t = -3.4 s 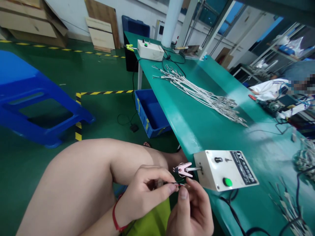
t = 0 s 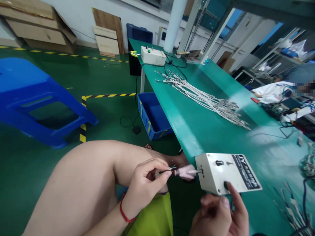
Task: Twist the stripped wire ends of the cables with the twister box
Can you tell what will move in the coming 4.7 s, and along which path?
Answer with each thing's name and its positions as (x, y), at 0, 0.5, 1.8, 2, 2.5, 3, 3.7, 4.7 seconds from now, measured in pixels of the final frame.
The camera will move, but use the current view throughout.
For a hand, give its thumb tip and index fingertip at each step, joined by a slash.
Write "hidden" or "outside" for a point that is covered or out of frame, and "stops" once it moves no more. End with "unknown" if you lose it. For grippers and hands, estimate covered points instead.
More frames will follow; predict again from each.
white cable with stripped wire ends: (164, 171) (167, 180) (164, 176) (163, 175) (163, 169) (164, 171) (166, 173) (168, 172)
left hand: (170, 171)/(170, 174) (171, 180)/(170, 184) (167, 178)/(171, 179) (168, 176)/(170, 178) (167, 170)/(170, 170) (169, 173)/(170, 174) (169, 173)/(170, 176) (172, 174)/(173, 176)
right hand: (225, 199)/(233, 189) (174, 184)/(176, 180) (189, 181)/(179, 185) (192, 176)/(179, 186) (195, 176)/(188, 166) (193, 174)/(188, 166) (195, 178)/(186, 177) (227, 202)/(239, 189)

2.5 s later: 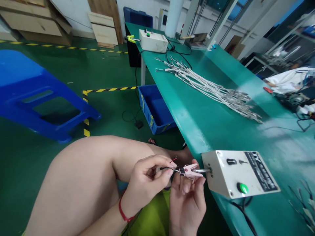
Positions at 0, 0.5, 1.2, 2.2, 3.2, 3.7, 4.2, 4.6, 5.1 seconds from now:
white cable with stripped wire ends: (165, 168) (167, 171) (169, 172) (171, 172) (173, 186) (176, 191) (176, 192) (175, 188) (168, 173)
left hand: (171, 170)/(173, 170) (172, 172)/(174, 175) (173, 173)/(174, 177) (175, 174)/(177, 176) (178, 188)/(181, 194) (181, 194)/(186, 197) (181, 196)/(188, 199) (178, 190)/(183, 192) (172, 173)/(177, 175)
right hand: (202, 176)/(194, 164) (200, 173)/(194, 164) (202, 178)/(192, 177) (242, 209)/(255, 193) (184, 191)/(185, 188) (192, 192)/(189, 196) (191, 195)/(195, 191) (185, 195)/(189, 193) (194, 184)/(187, 185)

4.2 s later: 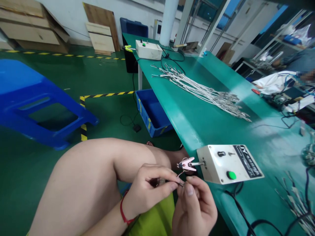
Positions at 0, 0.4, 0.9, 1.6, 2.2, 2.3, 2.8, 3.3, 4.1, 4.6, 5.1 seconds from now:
white cable with stripped wire ends: (172, 182) (171, 178) (164, 166) (165, 163) (165, 163) (166, 163) (167, 163) (164, 166) (166, 171) (169, 172) (170, 179)
left hand: (176, 184)/(182, 186) (173, 179)/(177, 181) (168, 167)/(172, 167) (168, 164)/(173, 164) (170, 163)/(173, 163) (170, 164)/(174, 164) (171, 165)/(175, 164) (167, 166)/(172, 168) (169, 172)/(174, 175) (175, 176)/(177, 177) (178, 182)/(177, 185)
right hand: (185, 183)/(189, 180) (180, 184)/(184, 182) (188, 175)/(182, 176) (196, 171)/(188, 165) (194, 166)/(189, 158) (194, 166)/(189, 158) (194, 166)/(189, 158) (188, 172)/(177, 178) (187, 181)/(186, 178) (187, 182)/(186, 181) (183, 184)/(183, 173)

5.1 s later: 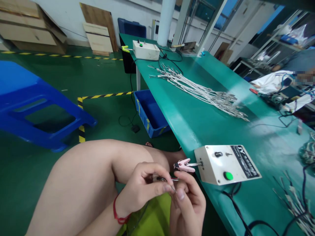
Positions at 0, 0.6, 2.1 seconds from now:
white cable with stripped wire ends: (166, 181) (170, 187) (163, 163)
left hand: (174, 185)/(173, 187) (178, 206)/(179, 211) (168, 164)/(171, 165)
right hand: (179, 186)/(180, 175) (176, 180)/(170, 176) (194, 166)/(186, 162)

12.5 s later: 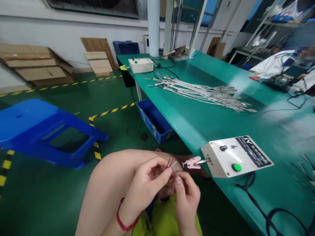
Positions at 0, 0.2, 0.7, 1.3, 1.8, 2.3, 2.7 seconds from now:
white cable with stripped wire ends: (167, 170) (170, 175) (166, 176) (168, 178) (164, 176) (161, 172) (164, 167)
left hand: (173, 169)/(171, 171) (177, 174)/(173, 177) (169, 175)/(171, 178) (174, 180)/(172, 181) (171, 175)/(169, 177) (169, 173)/(167, 171) (172, 166)/(172, 169)
right hand: (175, 178)/(171, 179) (179, 179)/(178, 175) (176, 174)/(175, 174) (176, 173)/(175, 174) (171, 177)/(170, 176) (171, 175)/(170, 176) (193, 169)/(178, 169)

